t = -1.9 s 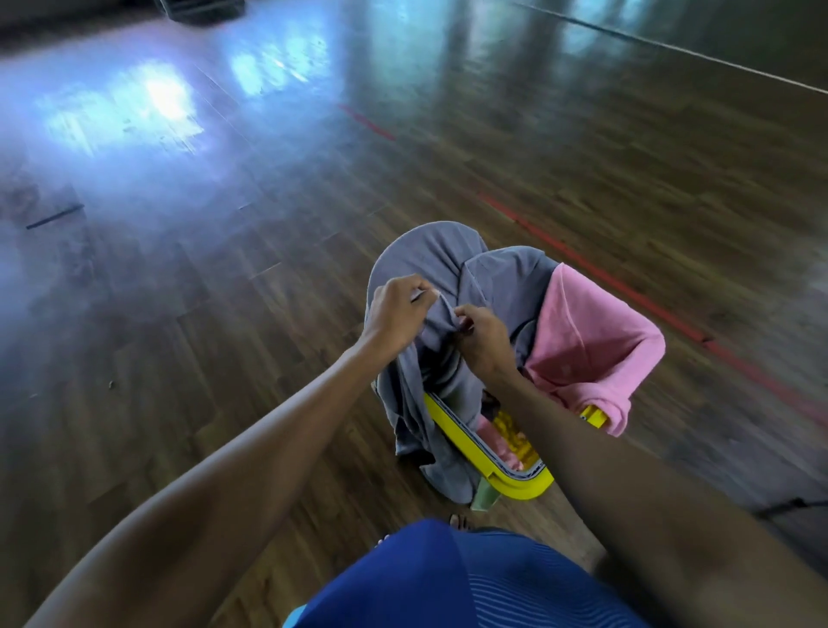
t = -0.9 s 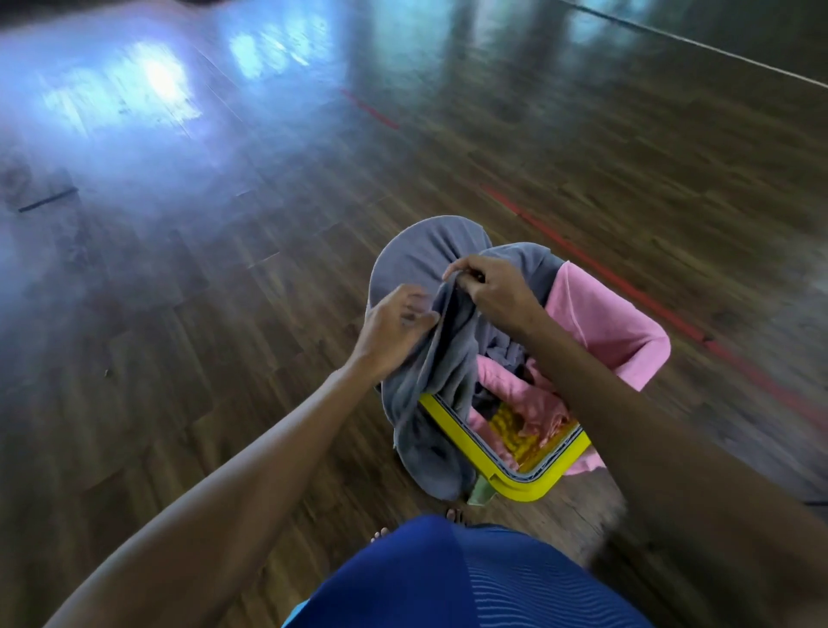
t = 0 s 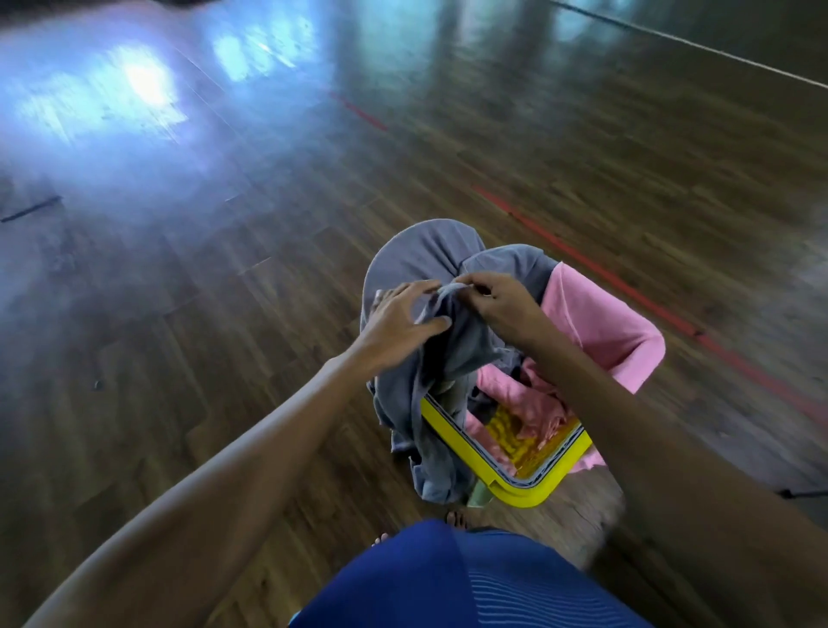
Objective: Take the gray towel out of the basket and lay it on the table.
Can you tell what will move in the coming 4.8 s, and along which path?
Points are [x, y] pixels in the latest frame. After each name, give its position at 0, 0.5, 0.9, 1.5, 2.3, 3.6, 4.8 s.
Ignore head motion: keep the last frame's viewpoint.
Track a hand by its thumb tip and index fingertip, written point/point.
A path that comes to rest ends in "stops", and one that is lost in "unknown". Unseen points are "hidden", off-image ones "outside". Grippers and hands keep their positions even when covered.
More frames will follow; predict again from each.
gray towel: [424, 373] [417, 342] [407, 339] [408, 313] [422, 332] [390, 296] [353, 403]
left hand: [443, 316]/[439, 299] [391, 265]/[392, 278] [414, 194]/[407, 206] [382, 152]/[379, 177] [434, 211]/[426, 209] [328, 139]/[319, 165] [253, 299]/[276, 273]
right hand: [460, 289]/[449, 293] [470, 275]/[465, 278] [428, 165]/[424, 167] [454, 201]/[449, 213] [423, 189]/[434, 216] [476, 234]/[464, 239] [420, 252]/[418, 272]

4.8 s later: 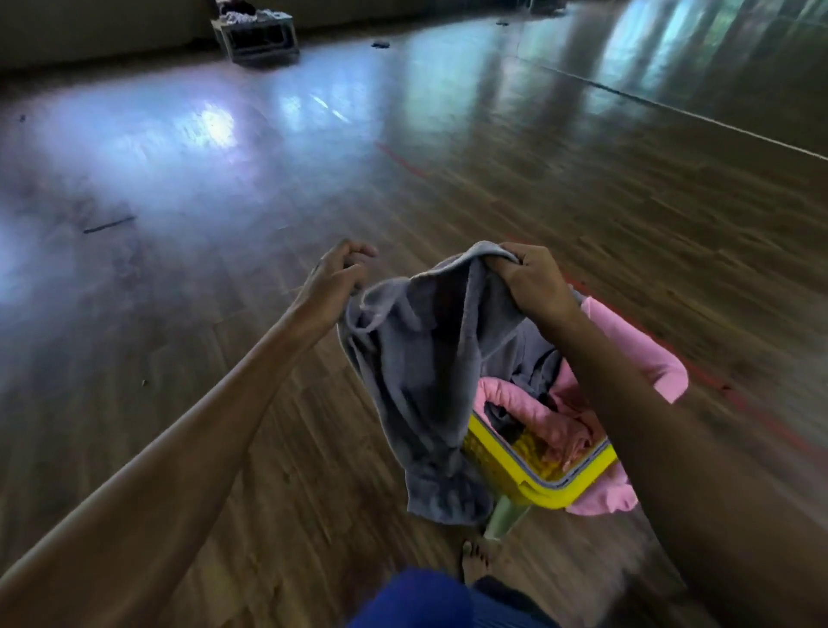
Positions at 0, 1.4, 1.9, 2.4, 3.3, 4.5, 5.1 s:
gray towel: [424, 369] outside outside outside outside outside outside
left hand: [362, 277]/[378, 261] outside outside outside outside outside outside
right hand: [487, 255]/[484, 272] outside outside outside outside outside outside

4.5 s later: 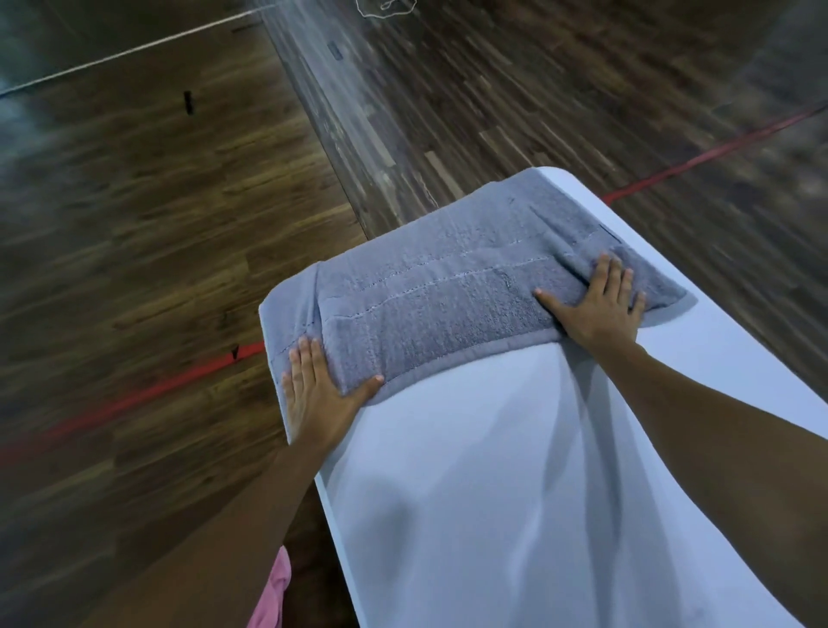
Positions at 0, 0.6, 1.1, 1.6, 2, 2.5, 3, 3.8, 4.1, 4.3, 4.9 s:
gray towel: [453, 282] [525, 400] [614, 550] outside outside outside outside outside stops
left hand: [380, 375]/[308, 336] outside outside outside outside unknown
right hand: [537, 291]/[604, 259] outside outside outside outside outside unknown

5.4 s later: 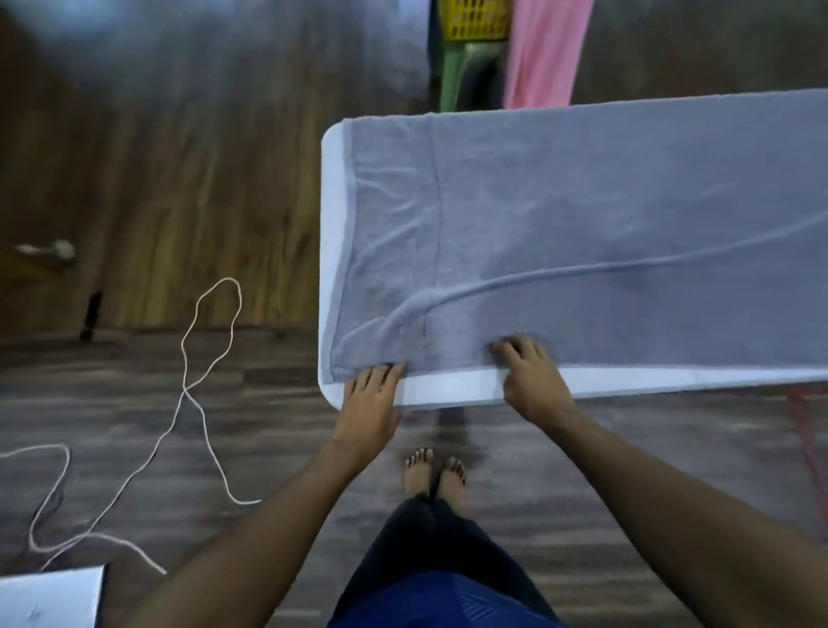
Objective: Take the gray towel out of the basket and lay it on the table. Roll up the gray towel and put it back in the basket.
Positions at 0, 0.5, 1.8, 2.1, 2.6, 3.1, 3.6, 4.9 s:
gray towel: [608, 240] [598, 242] [648, 255] [669, 246] [681, 260] [666, 255] [759, 250] [490, 232]
left hand: [393, 424]/[397, 376] [376, 420]/[398, 404] [663, 406]/[664, 375] [661, 411]/[673, 385] [693, 424]/[700, 414] outside outside [814, 368]/[802, 379]
right hand: [515, 381]/[497, 352] [517, 391]/[512, 383] [789, 403]/[774, 364] outside/[808, 345] outside outside outside outside

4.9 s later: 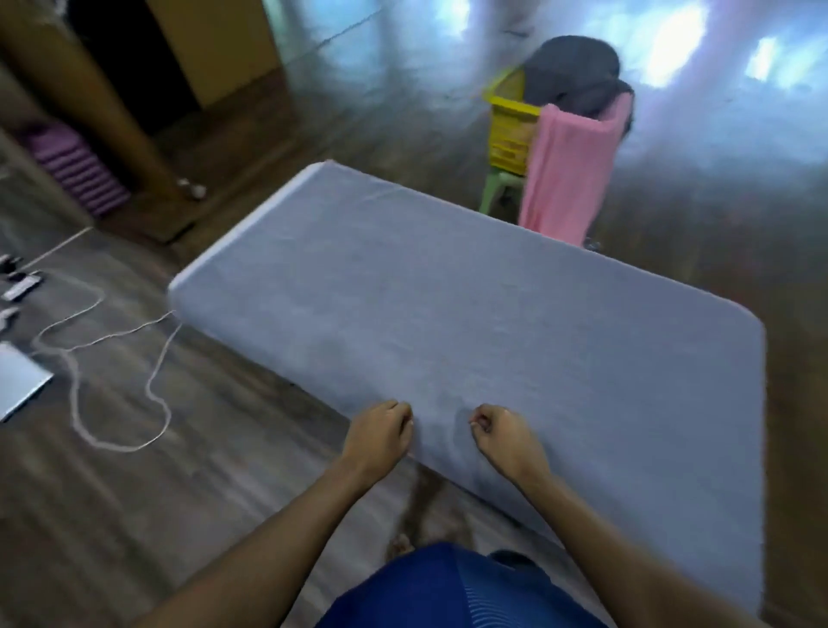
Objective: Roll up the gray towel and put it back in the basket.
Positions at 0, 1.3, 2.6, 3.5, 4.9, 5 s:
gray towel: [498, 330] [498, 330] [498, 330] [362, 225] [349, 216] [346, 211]
left hand: [407, 419]/[400, 427] [76, 243]/[77, 247] [271, 179]/[280, 181] [305, 188]/[316, 183] [304, 164]/[307, 172] [304, 160]/[307, 168]
right hand: [478, 422]/[479, 432] [143, 239]/[140, 242] [198, 265]/[212, 263] [201, 269]/[207, 272] [186, 276]/[196, 276] [192, 276]/[198, 278]

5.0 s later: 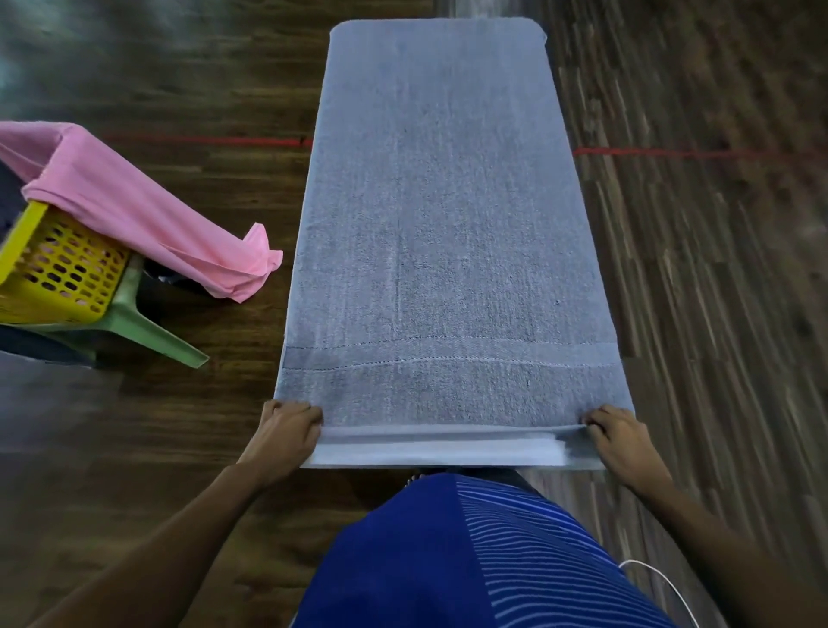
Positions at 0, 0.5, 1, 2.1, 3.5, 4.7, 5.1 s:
left hand: [315, 422]/[316, 430] [345, 433]/[354, 410] [323, 422]/[335, 403] [332, 403]/[342, 387] [348, 394]/[353, 377] [358, 376]/[357, 382] [358, 405]/[362, 377]
right hand: [594, 427]/[586, 428] [567, 431]/[560, 417] [583, 420]/[573, 409] [584, 393]/[580, 387] [567, 394]/[566, 379] [559, 378]/[559, 377] [558, 401]/[553, 376]

